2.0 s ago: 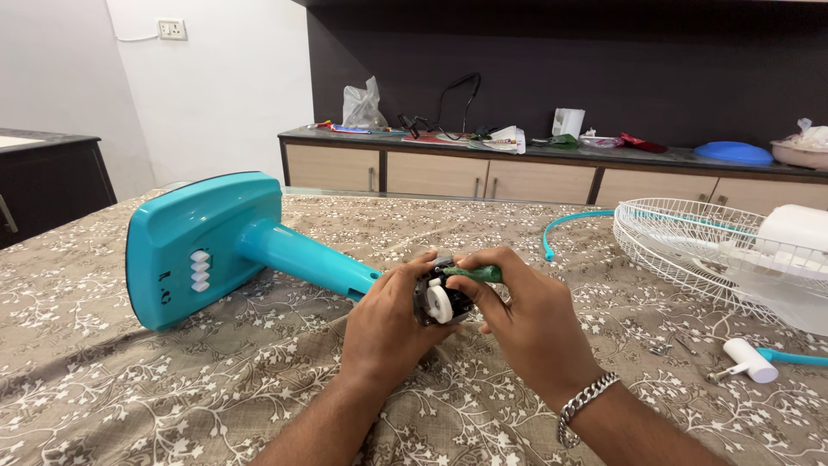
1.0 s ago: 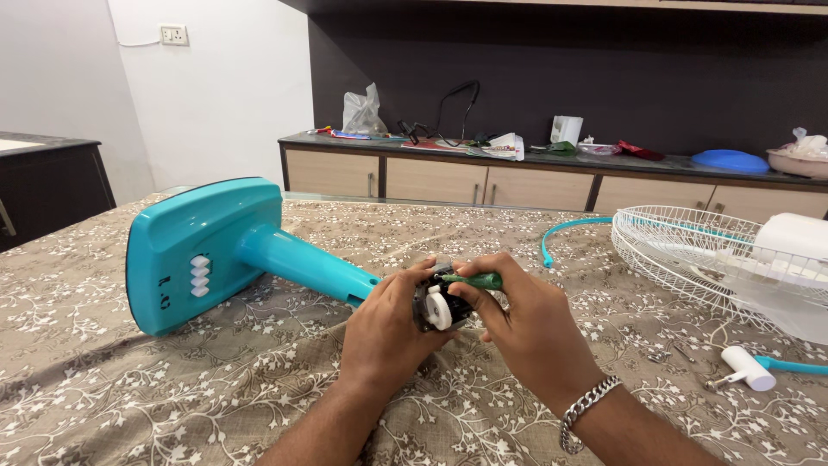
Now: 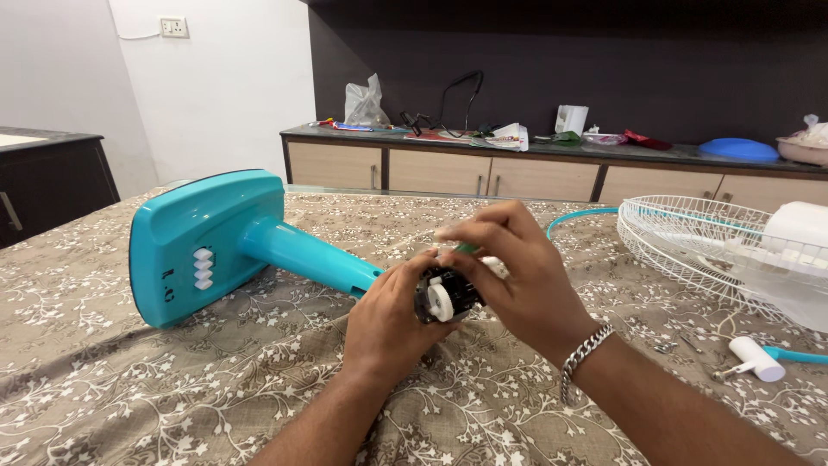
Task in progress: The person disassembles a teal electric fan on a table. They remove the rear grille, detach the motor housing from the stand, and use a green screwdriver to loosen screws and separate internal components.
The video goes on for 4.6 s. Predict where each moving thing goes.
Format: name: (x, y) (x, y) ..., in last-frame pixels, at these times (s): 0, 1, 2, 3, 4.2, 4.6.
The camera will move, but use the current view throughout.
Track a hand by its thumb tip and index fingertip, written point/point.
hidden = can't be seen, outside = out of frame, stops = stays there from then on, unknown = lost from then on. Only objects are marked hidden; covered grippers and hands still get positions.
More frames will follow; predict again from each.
green screwdriver: (464, 249) (457, 242) (467, 244) (461, 247) (447, 249) (449, 257)

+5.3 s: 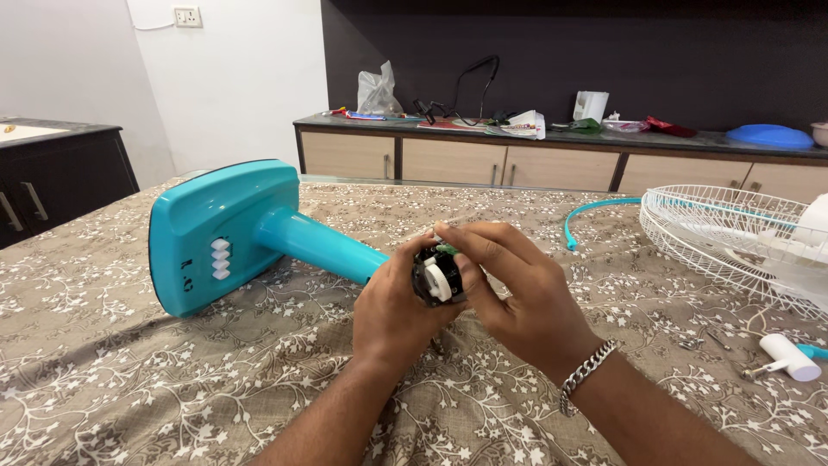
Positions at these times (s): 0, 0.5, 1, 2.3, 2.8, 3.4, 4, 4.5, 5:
green screwdriver: (448, 249) (464, 247) (468, 252) (482, 243) (478, 247) (477, 242) (551, 205) (497, 251) (481, 252)
fan motor with black gearbox: (437, 274) (448, 279) (452, 286) (458, 284) (454, 284) (457, 285) (467, 287) (476, 302) (480, 304)
left hand: (465, 301)/(429, 240) (470, 313)/(435, 241) (471, 317)/(443, 246) (472, 318)/(445, 246) (472, 317)/(445, 246) (473, 316)/(446, 246) (471, 322)/(457, 258) (471, 331)/(463, 259) (469, 331)/(462, 264)
right hand: (460, 267)/(444, 229) (459, 265)/(451, 220) (454, 265)/(452, 221) (481, 248)/(476, 211) (476, 255)/(470, 217) (477, 255)/(475, 219) (534, 202)/(518, 190) (473, 277)/(485, 270) (478, 285)/(487, 272)

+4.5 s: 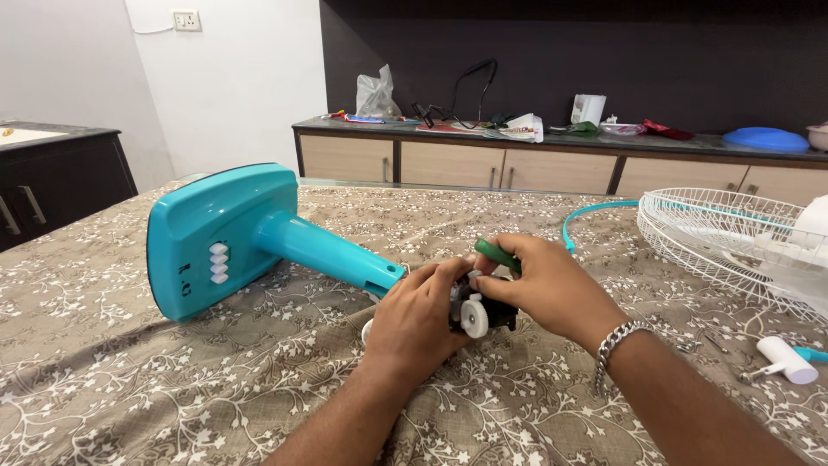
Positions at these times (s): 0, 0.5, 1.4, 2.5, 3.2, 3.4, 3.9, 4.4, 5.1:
green screwdriver: (497, 255) (481, 256) (472, 259) (638, 247) outside outside outside outside (781, 385)
fan motor with black gearbox: (476, 306) (480, 308) (481, 311) (481, 300) (476, 299) (477, 299) (478, 299) (470, 284) (448, 272)
left hand: (472, 334)/(463, 263) (470, 335)/(462, 268) (471, 335)/(465, 272) (474, 336)/(469, 263) (471, 336)/(468, 269) (472, 333)/(477, 272) (470, 333)/(474, 277) (471, 325)/(456, 271) (463, 306)/(429, 258)
right hand: (473, 281)/(485, 274) (479, 289)/(487, 276) (487, 297)/(491, 273) (609, 257)/(627, 279) (808, 340)/(783, 329) outside/(815, 326) (827, 391)/(799, 379) (806, 393)/(789, 382) (754, 386)/(756, 376)

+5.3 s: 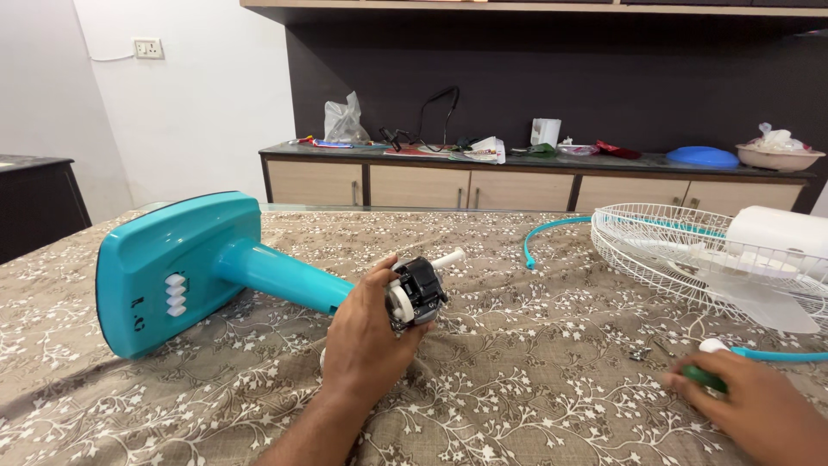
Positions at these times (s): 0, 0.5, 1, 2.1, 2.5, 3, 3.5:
green screwdriver: (705, 378) (505, 324) (475, 316) (507, 382) (581, 387) (510, 423) hidden
fan motor with black gearbox: (413, 291) (402, 288) (401, 291) (408, 298) (413, 304) (433, 334) (420, 332)
left hand: (426, 323)/(390, 278) (424, 319)/(377, 263) (426, 319)/(378, 265) (423, 327)/(386, 278) (423, 336)/(394, 281) (421, 361)/(435, 304) (378, 366)/(376, 304)
right hand: (666, 378)/(678, 376) (492, 334)/(481, 326) (463, 336)/(465, 334) (501, 396)/(496, 384) (578, 399)/(554, 375) (518, 436)/(498, 417) (481, 436)/(464, 419)

